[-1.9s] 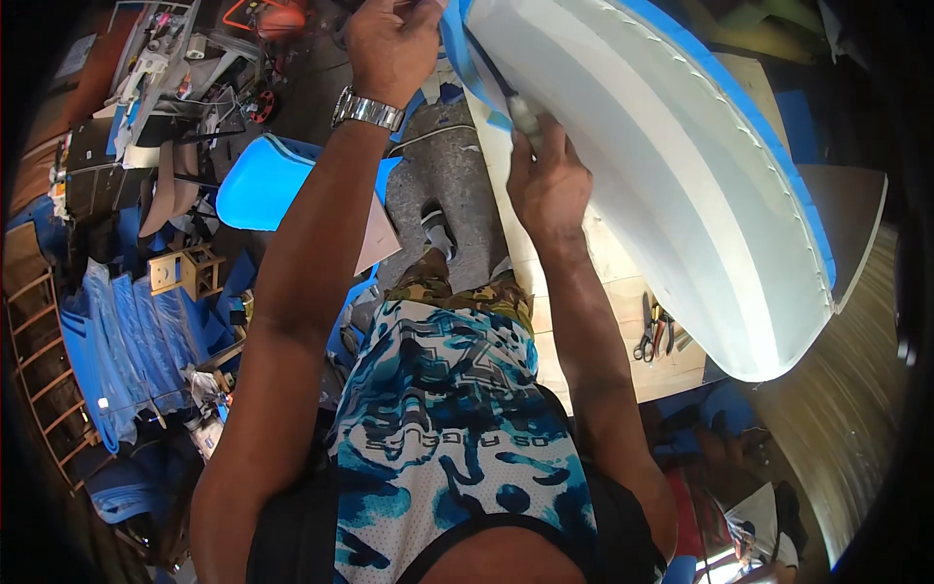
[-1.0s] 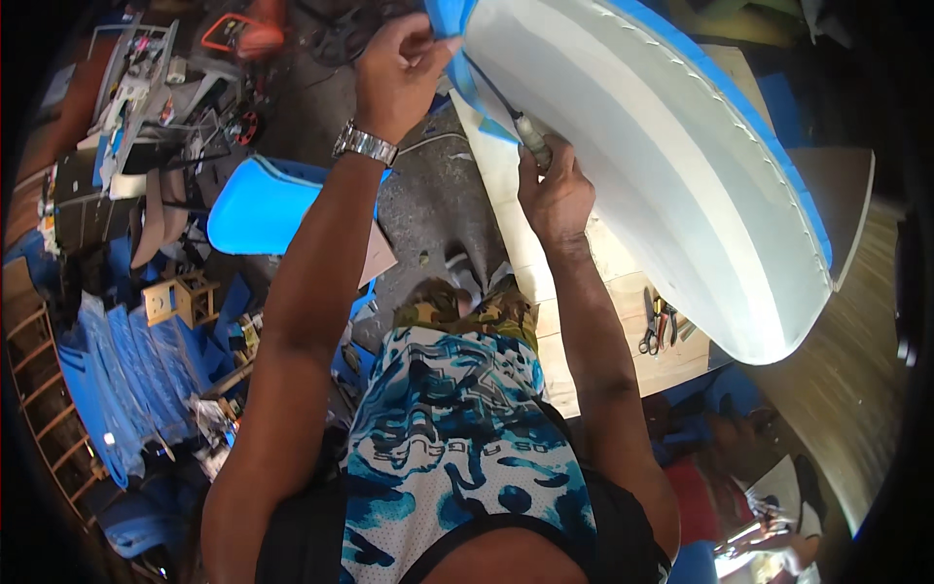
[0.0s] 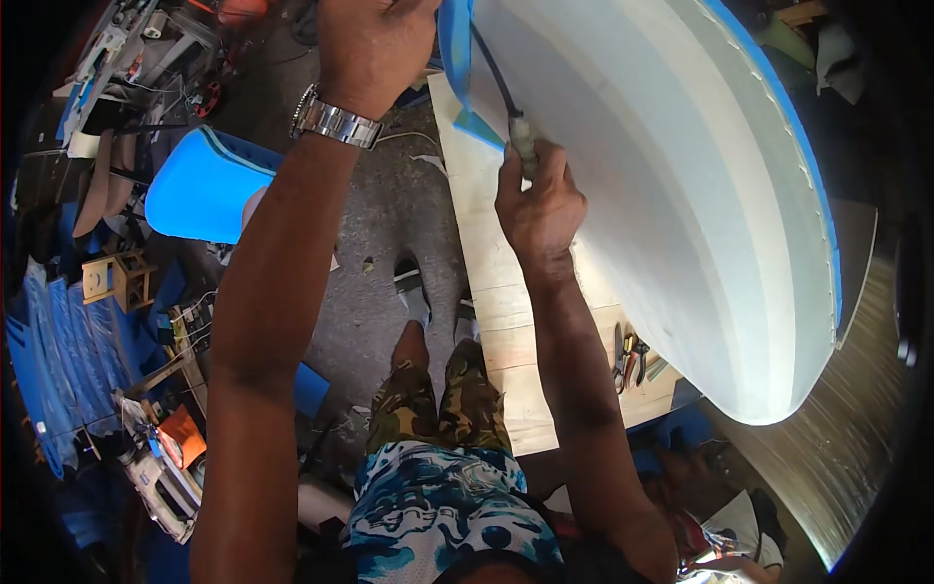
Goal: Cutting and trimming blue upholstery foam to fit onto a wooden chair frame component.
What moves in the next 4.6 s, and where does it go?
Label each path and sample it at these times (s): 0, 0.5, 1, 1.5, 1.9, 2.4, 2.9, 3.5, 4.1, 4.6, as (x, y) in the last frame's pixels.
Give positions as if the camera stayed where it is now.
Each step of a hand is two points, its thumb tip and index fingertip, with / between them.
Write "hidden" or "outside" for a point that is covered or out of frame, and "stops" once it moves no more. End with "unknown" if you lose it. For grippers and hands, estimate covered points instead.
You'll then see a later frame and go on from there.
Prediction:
long knife with taped handle: (515, 114) (513, 128) (507, 120) (510, 129) (509, 144) (506, 147) (507, 154) (504, 146) (523, 294) (591, 378)
blue foam offcut strip: (454, 29) (451, 40) (459, 55) (451, 62) (449, 70) (450, 78) (448, 96) (441, 106) outside outside
left hand: outside outside (455, 26)/(445, 11) (449, 22)/(440, 10) (445, 17)/(439, 6) (444, 17)/(438, 5) (443, 16)/(439, 8) (440, 17)/(432, 11) outside outside
right hand: (511, 148)/(536, 142) (512, 157)/(533, 154) (504, 154)/(528, 145) (510, 159)/(527, 152) (507, 171)/(524, 165) (506, 173)/(521, 168) (508, 181)/(521, 177) (506, 176)/(519, 173) (543, 315)/(549, 307) (585, 382)/(603, 374)

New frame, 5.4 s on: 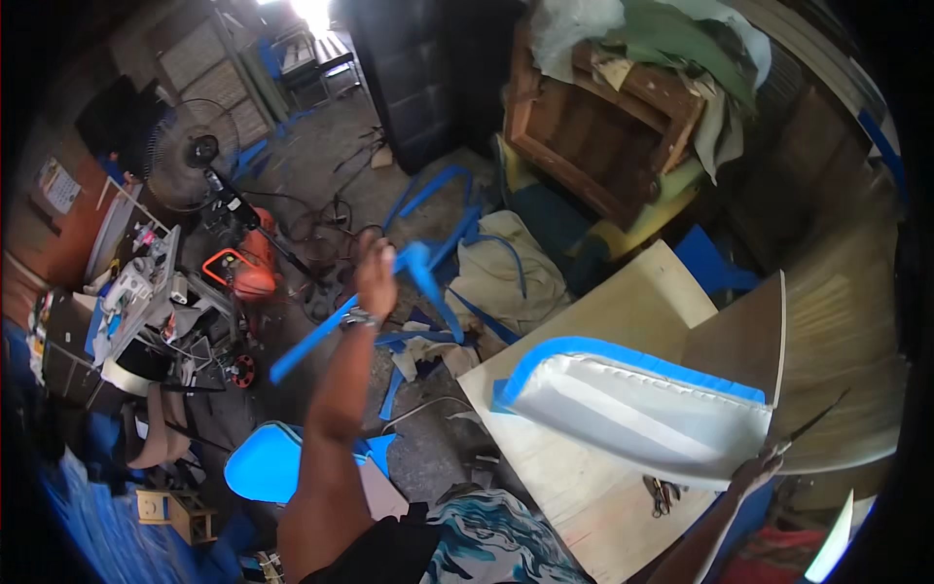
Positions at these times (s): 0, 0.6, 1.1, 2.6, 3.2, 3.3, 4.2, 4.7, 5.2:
long knife with taped handle: (800, 431) (797, 458) (696, 453) (632, 505) (620, 514) (640, 503) (519, 533) (526, 536) (535, 533)
curved chair frame with blue foam: (649, 409) (646, 419) (606, 385) (628, 411) (667, 461) (667, 461) (636, 398) (614, 304) (622, 278)
left hand: (386, 261)/(387, 249) (524, 439)/(520, 385) (590, 404)/(578, 345) (652, 427)/(678, 402) (693, 403)/(702, 370) (691, 406)/(697, 365) (612, 389)/(605, 376) (567, 293)/(550, 298) (551, 435)/(544, 433)
right hand: (771, 448)/(770, 444) (767, 458)/(761, 465) (678, 449)/(669, 452) (607, 515)/(600, 511) (595, 518)/(599, 511) (610, 507)/(617, 499) (497, 528)/(509, 521) (494, 534)/(500, 530) (528, 527)/(524, 525)

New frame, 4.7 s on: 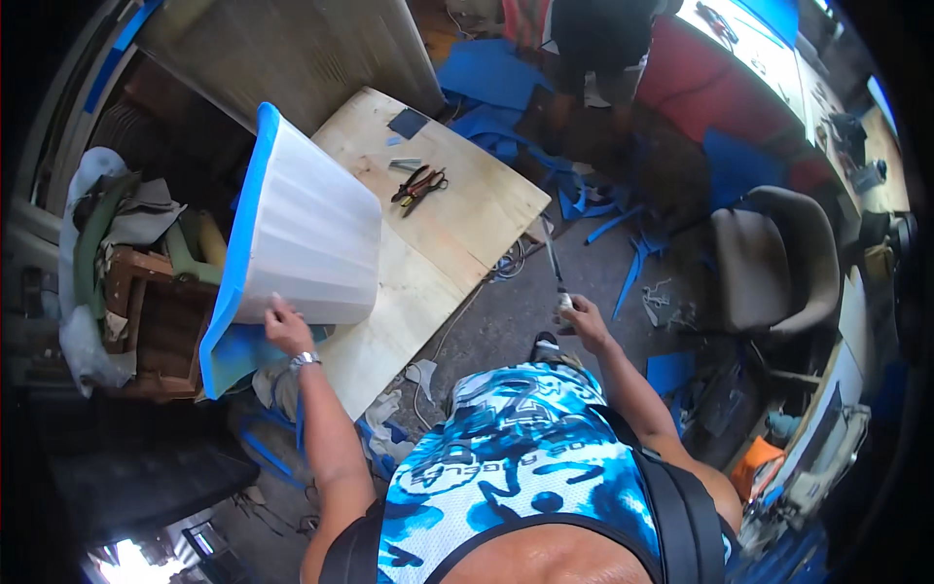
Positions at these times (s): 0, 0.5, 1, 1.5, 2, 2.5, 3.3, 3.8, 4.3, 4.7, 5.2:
long knife with taped handle: (558, 274) (557, 263) (534, 178) (513, 153) (510, 104) (444, 110) (426, 131) (422, 129) (424, 130) (414, 125) (427, 129)
curved chair frame with blue foam: (299, 241) (280, 240) stops
left hand: (279, 296)/(291, 309) (437, 275)/(438, 282) (428, 218)/(428, 224) (468, 264)/(464, 267) (421, 285)/(428, 288) (425, 162)/(405, 158) unknown
right hand: (558, 310)/(556, 303) (547, 274)/(550, 277) (546, 193)/(545, 190) (531, 165)/(534, 172) (523, 113)/(527, 123) (460, 105)/(459, 112) (440, 125)/(438, 126) (432, 124)/(432, 127) (436, 125)/(434, 126) (430, 121)/(428, 121) (437, 124)/(435, 124)

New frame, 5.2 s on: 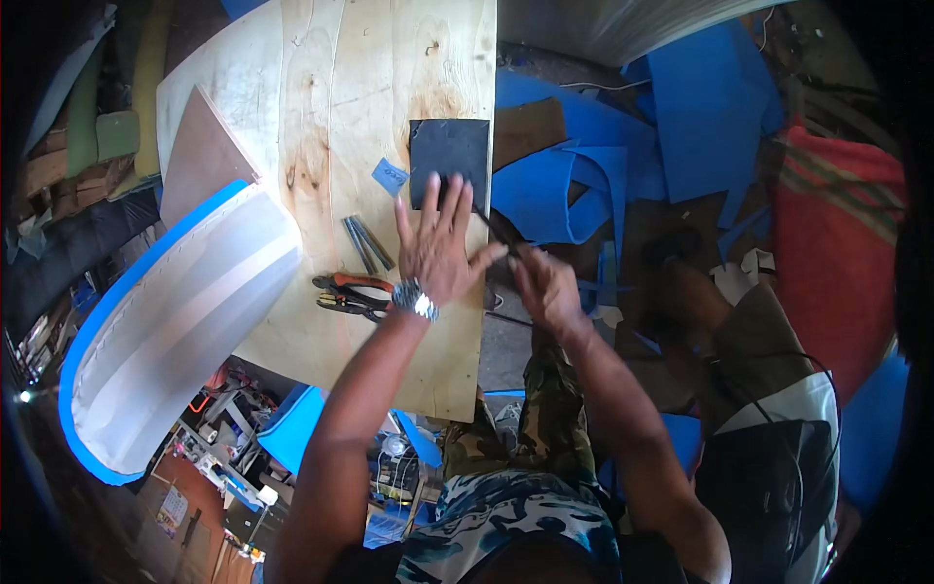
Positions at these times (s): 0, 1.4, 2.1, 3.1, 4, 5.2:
long knife with taped handle: (496, 234) (448, 205) (515, 232) (411, 409) (254, 444) (144, 425)
curved chair frame with blue foam: (178, 307) (178, 307) (178, 307) (178, 307) (178, 307) (165, 392)
left hand: (498, 236)/(464, 178) (456, 236)/(417, 186) (424, 296)/(387, 254) (375, 493)/(374, 488) (193, 487)/(190, 492) (139, 478)/(134, 476)
right hand: (516, 252)/(518, 239) (504, 240)/(477, 212) (511, 244)/(517, 220) (425, 428)/(424, 411) (256, 453)/(253, 436) (171, 428)/(162, 413)

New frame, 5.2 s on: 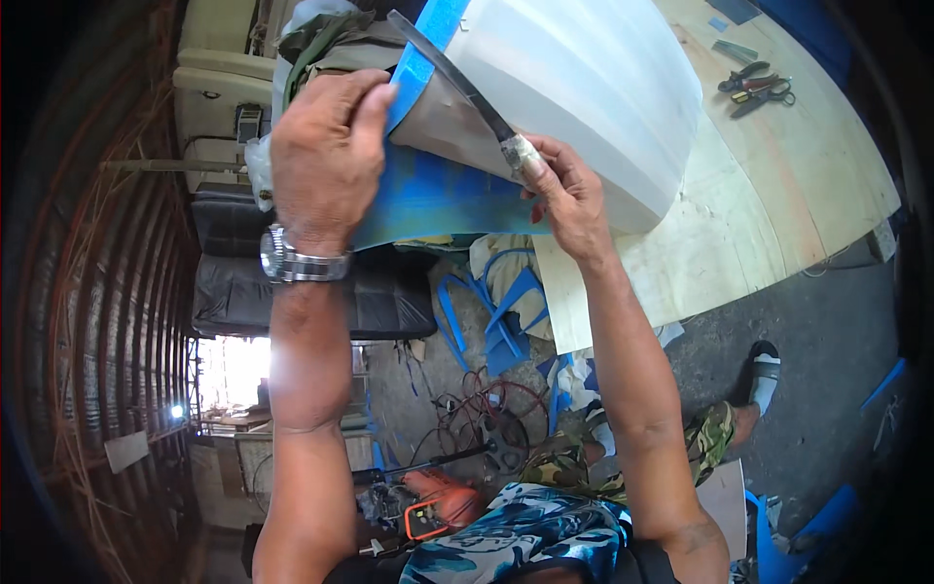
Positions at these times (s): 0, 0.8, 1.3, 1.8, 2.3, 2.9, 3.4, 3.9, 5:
long knife with taped handle: (479, 105) (515, 103) (512, 90) (475, 93) (466, 83) (467, 82) (487, 127) (480, 128) (473, 130)
curved chair frame with blue foam: (555, 102) (539, 112) (537, 115) (547, 102) (552, 104) (553, 105) (555, 114) (549, 119) (529, 125)
left hand: (376, 90)/(372, 77) (375, 33)/(420, 62) (289, 34)/(297, 27) (401, 93)/(391, 79) (413, 75)/(399, 66) (406, 79)/(399, 69) (408, 77)/(402, 70) (408, 79)/(405, 74) (378, 107)/(371, 95)
right hand: (531, 158)/(519, 145) (549, 169)/(537, 157) (564, 152)/(550, 137) (536, 148)/(524, 138) (526, 132)/(521, 126) (539, 137)/(535, 124) (543, 161)/(544, 151) (536, 177)/(537, 161) (509, 172)/(516, 157)

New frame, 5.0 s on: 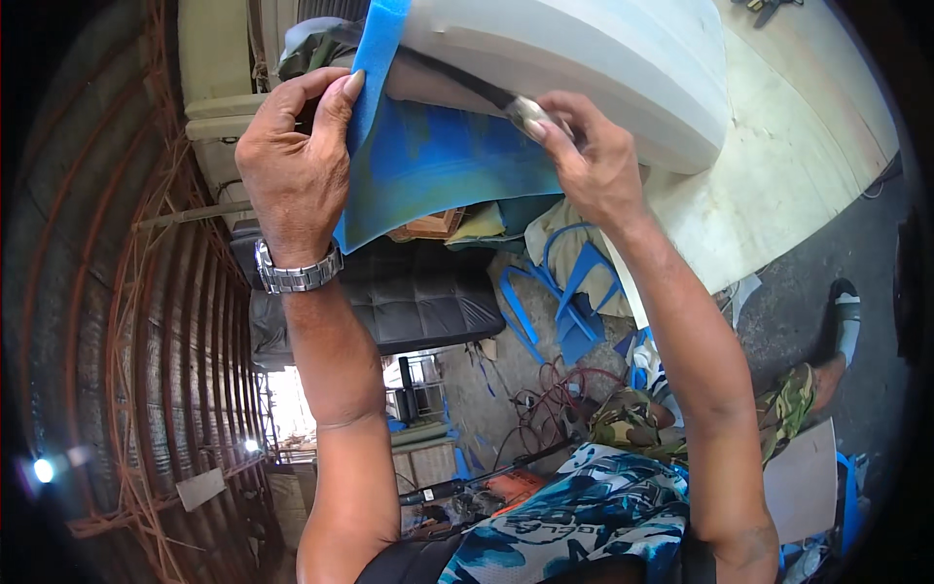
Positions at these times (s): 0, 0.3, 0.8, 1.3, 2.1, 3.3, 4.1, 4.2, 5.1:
long knife with taped handle: (479, 86) (456, 78) (472, 105) (484, 105) (476, 75) (513, 81) (572, 109) stops
curved chair frame with blue foam: (540, 66) (534, 70) (534, 83) (510, 75) (507, 72) (512, 65) (532, 86) (537, 86) (584, 82)
left hand: (353, 80)/(345, 72) (348, 77)/(336, 74) (342, 73)/(329, 72) (355, 117)/(328, 103) (351, 110)/(347, 113) (401, 190)/(384, 159) (398, 185)/(392, 161) (406, 188)/(401, 164) (500, 165)/(497, 154)
right hand: (532, 122)/(537, 105) (523, 124)/(532, 106) (525, 134)/(532, 113) (546, 138)/(547, 109) (518, 106)/(517, 82) (560, 116)/(555, 90) (606, 134)/(605, 118) (620, 139)/(620, 124) (609, 138)/(607, 123)

